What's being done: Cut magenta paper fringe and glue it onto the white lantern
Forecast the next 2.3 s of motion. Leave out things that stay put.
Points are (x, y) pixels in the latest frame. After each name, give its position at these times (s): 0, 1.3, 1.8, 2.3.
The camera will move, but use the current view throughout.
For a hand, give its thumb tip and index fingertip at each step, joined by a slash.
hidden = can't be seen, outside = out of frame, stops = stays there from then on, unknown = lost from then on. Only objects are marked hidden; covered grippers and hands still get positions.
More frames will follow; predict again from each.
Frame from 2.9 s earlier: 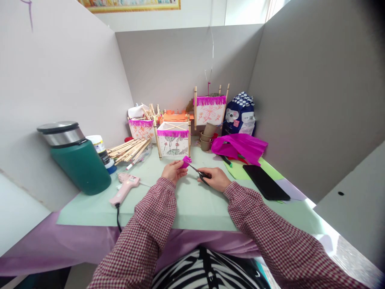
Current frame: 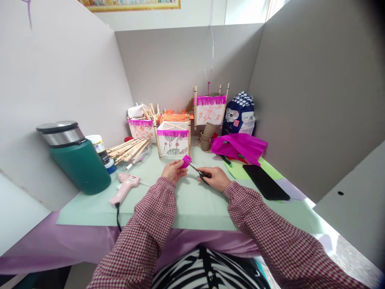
black-handled scissors: (200, 173) (203, 167) (206, 166) (208, 173)
small folded magenta paper strip: (186, 161) (185, 170) (185, 170) hidden
right hand: (199, 179)/(197, 171) (203, 173)/(201, 165) (204, 172)/(203, 164) (210, 180)/(206, 169)

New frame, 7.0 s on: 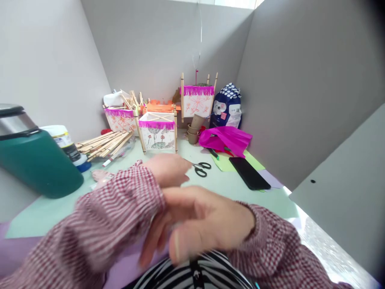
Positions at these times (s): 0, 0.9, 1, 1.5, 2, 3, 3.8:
small folded magenta paper strip: hidden (171, 164) (170, 163) (179, 153) stops
left hand: (186, 178)/(188, 172) (168, 167)/(166, 166) (167, 166)/(166, 166) (179, 155)/(175, 158) (179, 155)/(177, 158) stops
right hand: (148, 247)/(129, 237) (202, 166)/(200, 162) (202, 166)/(201, 164) (177, 164)/(178, 164) (177, 161)/(181, 164) (178, 161)/(179, 162) (180, 158)/(181, 161)

